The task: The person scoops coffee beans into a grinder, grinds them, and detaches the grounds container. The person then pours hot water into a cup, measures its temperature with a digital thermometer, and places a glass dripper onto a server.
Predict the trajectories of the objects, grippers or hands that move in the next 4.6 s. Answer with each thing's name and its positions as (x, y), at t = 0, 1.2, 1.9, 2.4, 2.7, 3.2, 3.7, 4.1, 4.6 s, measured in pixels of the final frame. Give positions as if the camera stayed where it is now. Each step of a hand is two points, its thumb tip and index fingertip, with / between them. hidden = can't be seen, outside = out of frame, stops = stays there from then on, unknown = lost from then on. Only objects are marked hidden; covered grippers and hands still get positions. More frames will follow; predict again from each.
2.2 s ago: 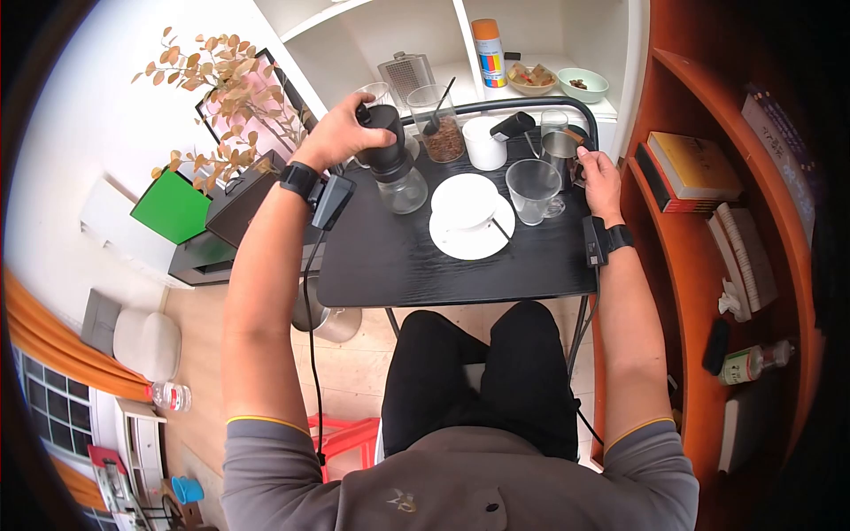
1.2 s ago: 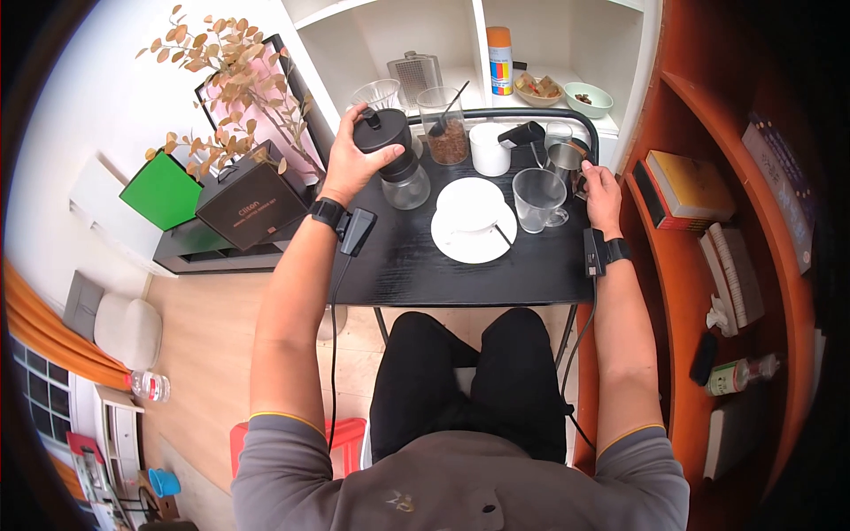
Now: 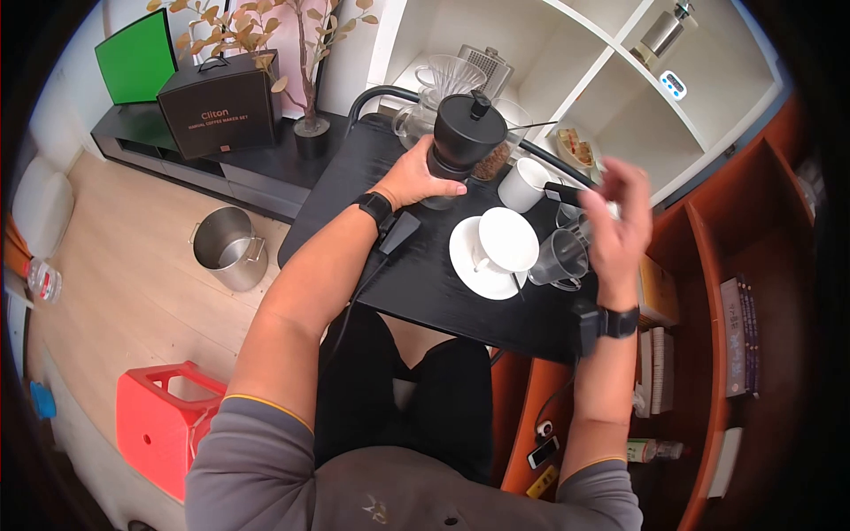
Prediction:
left hand: (462, 190)/(448, 142) (459, 204)/(456, 163) (460, 203)/(452, 154) stops
right hand: (579, 193)/(603, 163) (452, 134)/(476, 101) (447, 125)/(489, 107) (452, 140)/(472, 102) (452, 136)/(462, 96) (455, 126)/(494, 101) (446, 128)/(486, 104) (457, 130)/(461, 100) (455, 131)/(454, 95)

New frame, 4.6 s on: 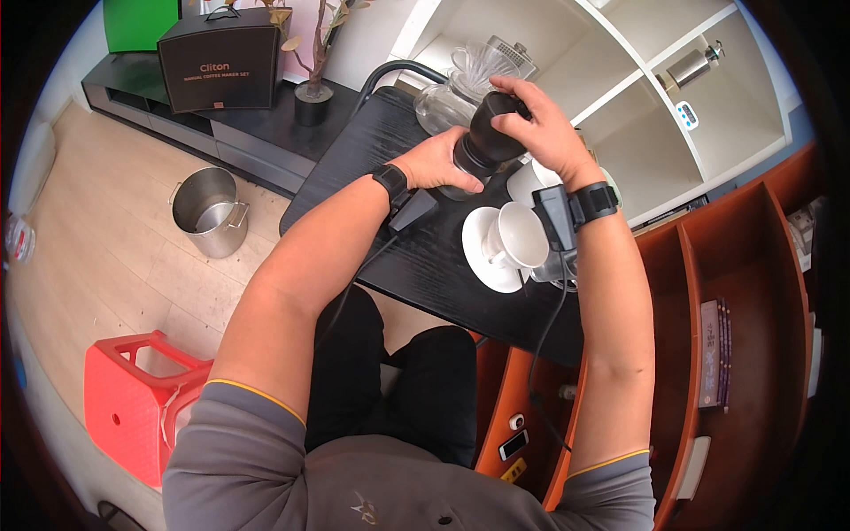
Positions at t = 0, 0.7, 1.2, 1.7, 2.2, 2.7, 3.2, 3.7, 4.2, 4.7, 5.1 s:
small black grinder knob: (522, 108) (524, 108) (524, 108) (524, 108) (524, 108) (523, 113) (523, 112) (522, 110) (531, 108) (605, 81) (669, 249)
right hand: (494, 119)/(494, 83) (497, 117)/(495, 85) (483, 112)/(513, 75) (487, 116)/(526, 92) (490, 117)/(518, 90) (500, 128)/(507, 89) (496, 130)/(511, 90) (495, 127)/(514, 92) (519, 111)/(521, 101) (595, 80)/(593, 89) (662, 247)/(661, 245)

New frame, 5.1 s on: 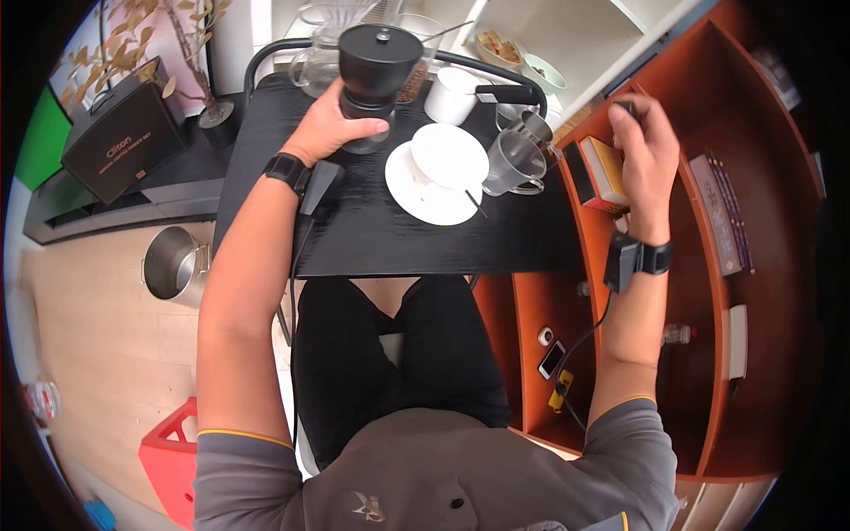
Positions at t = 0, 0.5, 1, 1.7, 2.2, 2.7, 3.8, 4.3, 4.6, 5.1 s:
round black grinder lid: (380, 44) (362, 44) (367, 50) (384, 58) (381, 51) (385, 44) (505, 7) (630, 176) (549, 230) (537, 227)
small black grinder knob: (624, 110) (542, 197) hidden hidden hidden hidden hidden hidden hidden hidden
right hand: (614, 110)/(614, 109) (534, 201)/(545, 194) (582, 198)/(591, 189) (385, 98)/(378, 24) (396, 90)/(370, 39) (403, 84)/(372, 32) (478, 3)/outside (607, 194)/(632, 154) (535, 244)/(566, 208) (528, 243)/(555, 211)

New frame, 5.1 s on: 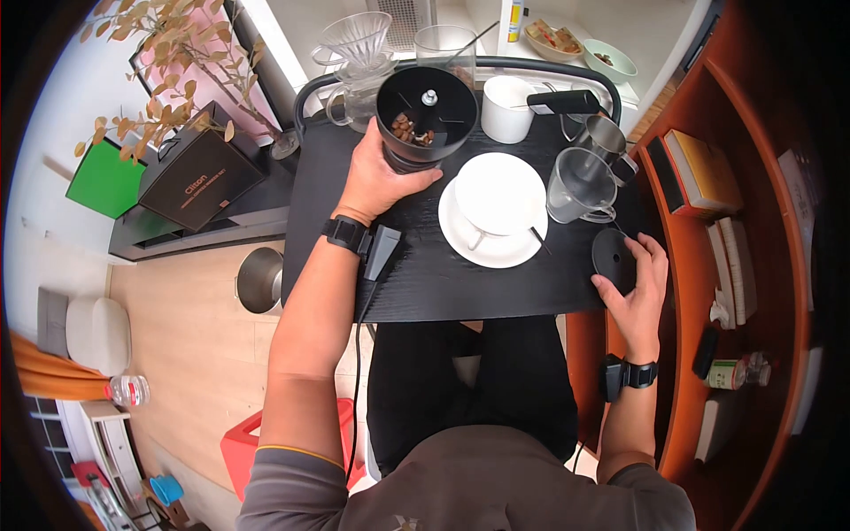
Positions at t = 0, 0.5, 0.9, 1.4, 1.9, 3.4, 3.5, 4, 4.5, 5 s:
black manual coffee grinder with glass base: (422, 133) (426, 133) (404, 124) stops
black long-handled coffee scoop: (473, 41) (473, 41) (473, 41) (473, 41) (467, 48) (488, 29) (483, 40) (474, 16) (458, 24) (447, 5)
left hand: (438, 175)/(407, 118) (437, 178)/(406, 117) (432, 162)/(401, 110) (425, 156)/(399, 114) stops
right hand: (599, 280)/(630, 242) (608, 277)/(629, 245) (725, 199)/(733, 169) (472, 13)/(495, 15) (467, 30)/(484, 34) (516, 9)/(504, 9) (509, 16)/(498, 16) (523, 1)/outside (519, 5)/outside (503, 10)/outside

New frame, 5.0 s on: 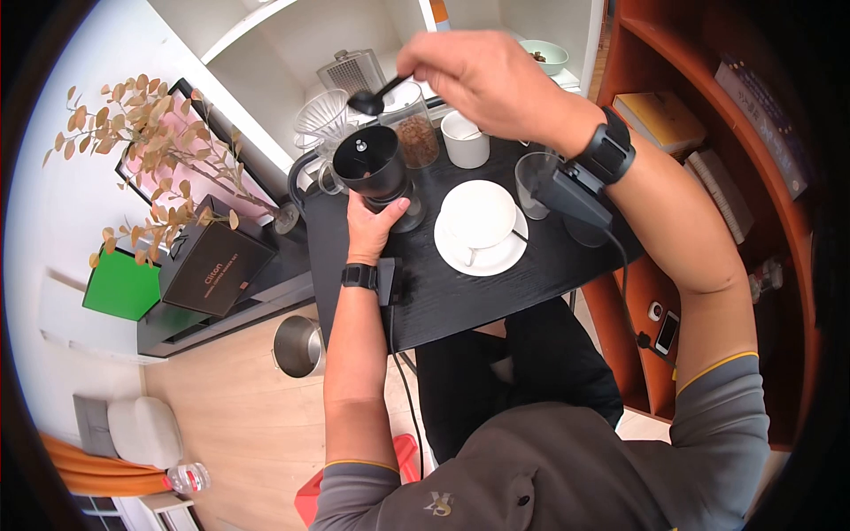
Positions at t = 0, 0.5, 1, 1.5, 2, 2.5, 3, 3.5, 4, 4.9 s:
round black grinder lid: (586, 228) (586, 228) (586, 228) (582, 220) (585, 222) (583, 158) (343, 150) (351, 161) (370, 148) (363, 153)
black long-handled coffee scoop: (381, 92) (416, 97) stops
right hand: (421, 79)/(409, 72) (425, 55)/(424, 42) (624, 73)/(622, 56) (573, 244)/(599, 197) (574, 241)/(595, 197) (563, 201)/(592, 117) (346, 183)/(327, 118) (347, 190)/(343, 136) (378, 180)/(364, 115) (580, 196)/(583, 183)

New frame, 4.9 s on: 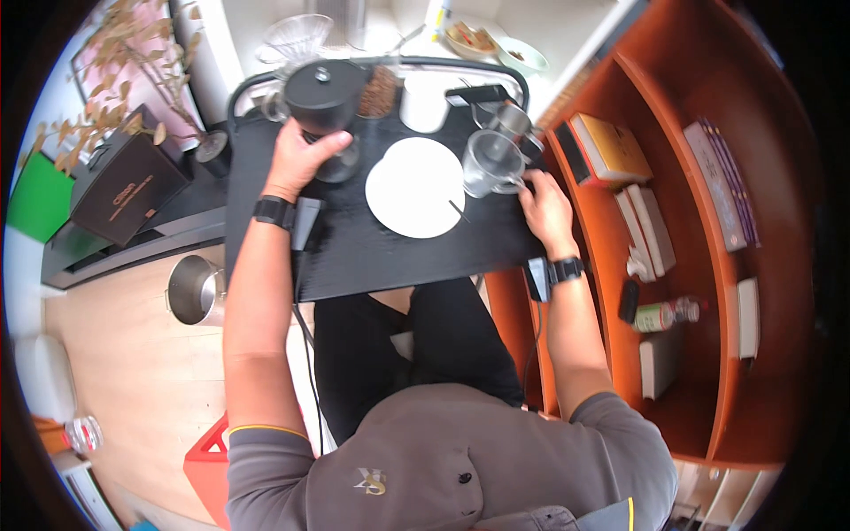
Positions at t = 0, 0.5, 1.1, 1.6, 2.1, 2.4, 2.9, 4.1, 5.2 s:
black manual coffee grinder with glass base: (325, 118) (329, 118) (337, 120) (332, 123) (332, 130) (323, 133) hidden hidden (285, 126)
round black grinder lid: (323, 84) (329, 91) (349, 102) (342, 105) (327, 121) (317, 127) hidden hidden (276, 119)
small black grinder knob: (529, 185) (566, 127) (374, 78) (361, 86) hidden hidden hidden hidden hidden
left hand: (347, 139)/(335, 112) (349, 141)/(333, 104) (350, 142)/(333, 100) (352, 140)/(332, 102) (367, 142)/(340, 99) (361, 150)/(333, 105) (314, 155)/(297, 121) (302, 176)/(290, 138) (359, 157)/(327, 107)
right hand: (521, 187)/(527, 177) (565, 130)/(567, 114) (375, 90)/(367, 67) (375, 93)/(356, 74) (385, 104)/(372, 96) (384, 110)/(380, 104) (365, 123)/(360, 117) (362, 125)/(354, 117) (368, 115)/(369, 94)

